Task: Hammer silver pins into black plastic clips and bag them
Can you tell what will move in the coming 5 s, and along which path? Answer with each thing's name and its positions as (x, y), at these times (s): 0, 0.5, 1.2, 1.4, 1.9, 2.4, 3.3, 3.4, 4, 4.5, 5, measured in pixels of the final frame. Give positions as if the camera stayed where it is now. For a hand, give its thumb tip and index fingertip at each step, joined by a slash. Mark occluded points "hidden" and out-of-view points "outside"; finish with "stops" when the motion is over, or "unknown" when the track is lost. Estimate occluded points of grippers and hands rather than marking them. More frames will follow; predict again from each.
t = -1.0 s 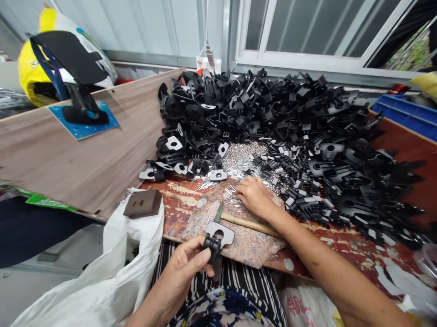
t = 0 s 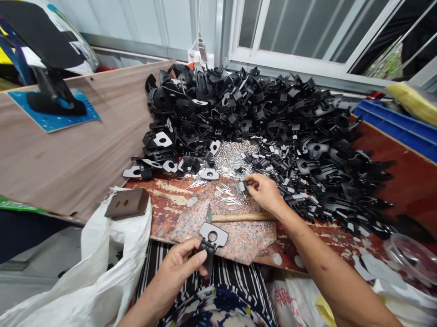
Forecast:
small hammer with wooden handle: (240, 217) (240, 217) (240, 217) (240, 217) (240, 217) (240, 217) (240, 217) (240, 217) (237, 227) (225, 240) (236, 234)
black plastic clip: (210, 243) (210, 243) (218, 220) (213, 223) (206, 224) (203, 224) (203, 233) (202, 244) (187, 254) (185, 255) (198, 252)
left hand: (208, 252)/(207, 261) (209, 252)/(209, 262) (226, 229)/(223, 243) (220, 232)/(211, 248) (203, 229)/(201, 240) (195, 220)/(203, 231) (199, 237)/(201, 245) (197, 255)/(195, 249) (182, 238)/(187, 240) (179, 238)/(183, 255) (192, 236)/(197, 231)
right hand: (250, 186)/(244, 180) (243, 180)/(242, 182) (235, 240)/(212, 226) (236, 216)/(223, 205) (229, 186)/(224, 189) (225, 228)/(211, 228) (203, 259)/(198, 262) (204, 264)/(198, 270) (250, 234)/(253, 232) (244, 253)/(230, 235) (212, 281)/(204, 265)

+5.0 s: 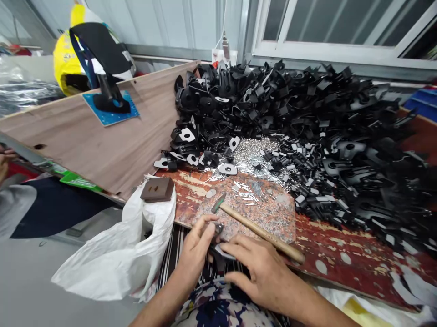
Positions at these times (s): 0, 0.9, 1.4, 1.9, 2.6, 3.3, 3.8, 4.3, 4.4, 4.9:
black plastic clip: (217, 238) (176, 225) hidden hidden hidden hidden hidden hidden hidden hidden
black plastic clip: (227, 169) (227, 169) (226, 168) (218, 251) (246, 239) (260, 235) (244, 234) (242, 233) (240, 235) (246, 246)
small black plastic latch: hidden hidden hidden hidden (305, 187) (260, 231) (243, 234) (242, 234) (240, 236) hidden
left hand: (213, 222)/(216, 220) (179, 225)/(175, 208) (142, 257)/(141, 261) unknown
right hand: (231, 265)/(223, 250) (228, 212)/(216, 205) (232, 170)/(231, 169) (247, 243)/(230, 248) (308, 188)/(301, 184) (268, 236)/(255, 225) (270, 201)/(266, 199) (286, 199)/(280, 198) (290, 196)/(285, 196) (257, 277)/(255, 253)

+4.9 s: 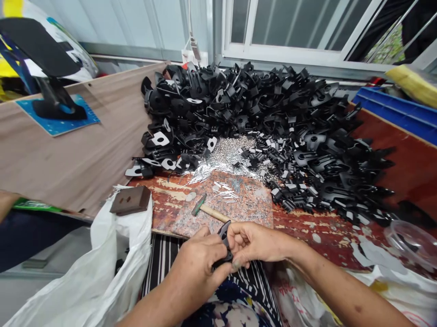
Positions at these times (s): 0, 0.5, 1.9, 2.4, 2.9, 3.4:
small hammer with wooden handle: (217, 215) (217, 215) (217, 215) (226, 222) (215, 227) (221, 220)
black plastic clip: (224, 243) (198, 231) (193, 230) (169, 255) (174, 246) (123, 252)
left hand: (233, 264)/(227, 272) (198, 235)/(190, 249) (196, 227)/(198, 235) (167, 238)/(175, 232) (175, 228)/(178, 243) (123, 242)/(131, 232)
right hand: (233, 271)/(232, 249) (218, 197)/(217, 203) (206, 236)/(200, 244) (228, 224)/(231, 224) (238, 240)/(221, 222) (232, 228)/(226, 216)

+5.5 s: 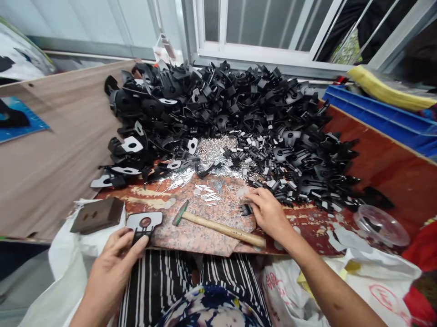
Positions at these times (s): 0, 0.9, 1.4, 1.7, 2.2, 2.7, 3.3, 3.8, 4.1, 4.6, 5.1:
black plastic clip: hidden (212, 235) (206, 239) (200, 241) (201, 242) (200, 236) (185, 237) (171, 235) (178, 234) (178, 232) (153, 272)
small black plastic latch: (246, 209) (210, 232) (202, 244) (197, 244) (199, 243) hidden hidden hidden hidden hidden hidden
right hand: (251, 206)/(241, 201) (221, 231)/(204, 224) (229, 213)/(218, 211) (240, 188)/(236, 189) (242, 188)/(243, 189) (218, 252)/(221, 241) (199, 217)/(196, 219) (197, 199)/(194, 202) (174, 238)/(175, 243) (170, 249)/(165, 256) (204, 232)/(205, 228)

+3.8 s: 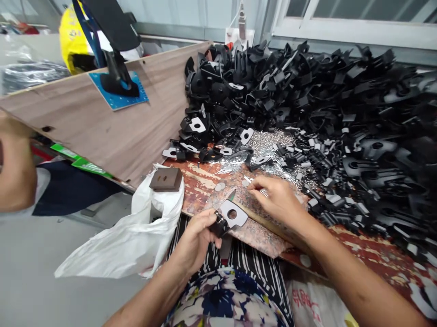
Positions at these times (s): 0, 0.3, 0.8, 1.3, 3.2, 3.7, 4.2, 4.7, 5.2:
small hammer with wooden handle: (263, 222) (263, 222) (263, 222) (262, 221) (276, 231) stops
black plastic clip: (226, 219) (234, 221) (234, 219) (206, 245) hidden hidden hidden hidden hidden
black plastic clip: (255, 163) (255, 163) (255, 163) (255, 163) (255, 163) (230, 212) (235, 223) (243, 228) (277, 236)
left hand: (220, 216)/(224, 222) (231, 213)/(234, 223) (230, 218)/(227, 226) (204, 231)/(204, 223) unknown
right hand: (254, 192)/(249, 195) (242, 226)/(244, 231) (236, 234)/(228, 237) (257, 227)/(257, 223) (266, 213)/(264, 210) (242, 223)/(230, 206) (348, 203)/(334, 195) (306, 226)/(295, 221) (299, 229)/(295, 224)

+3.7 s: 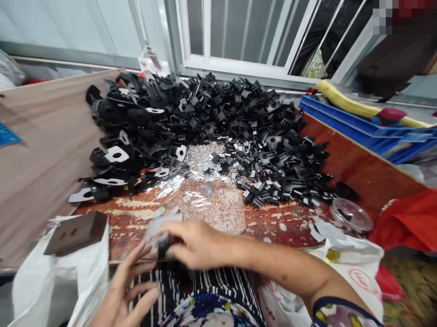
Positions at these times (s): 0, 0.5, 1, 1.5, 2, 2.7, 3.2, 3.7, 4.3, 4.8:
black plastic clip: (164, 236) (180, 244) (181, 246) (210, 239) (212, 234) (201, 237) (198, 236) (186, 235) (170, 240) (172, 242)
small black plastic latch: hidden hidden (233, 217) (222, 223) (210, 236) (199, 241) hidden hidden hidden hidden
right hand: (172, 243)/(156, 231) (263, 185)/(256, 183) (239, 217)/(231, 216) (225, 223)/(221, 221) (217, 242)/(205, 235) (226, 203)/(224, 207) (208, 239)/(205, 246) (217, 190)/(217, 193) (194, 238)/(183, 239) (181, 251)/(173, 260)

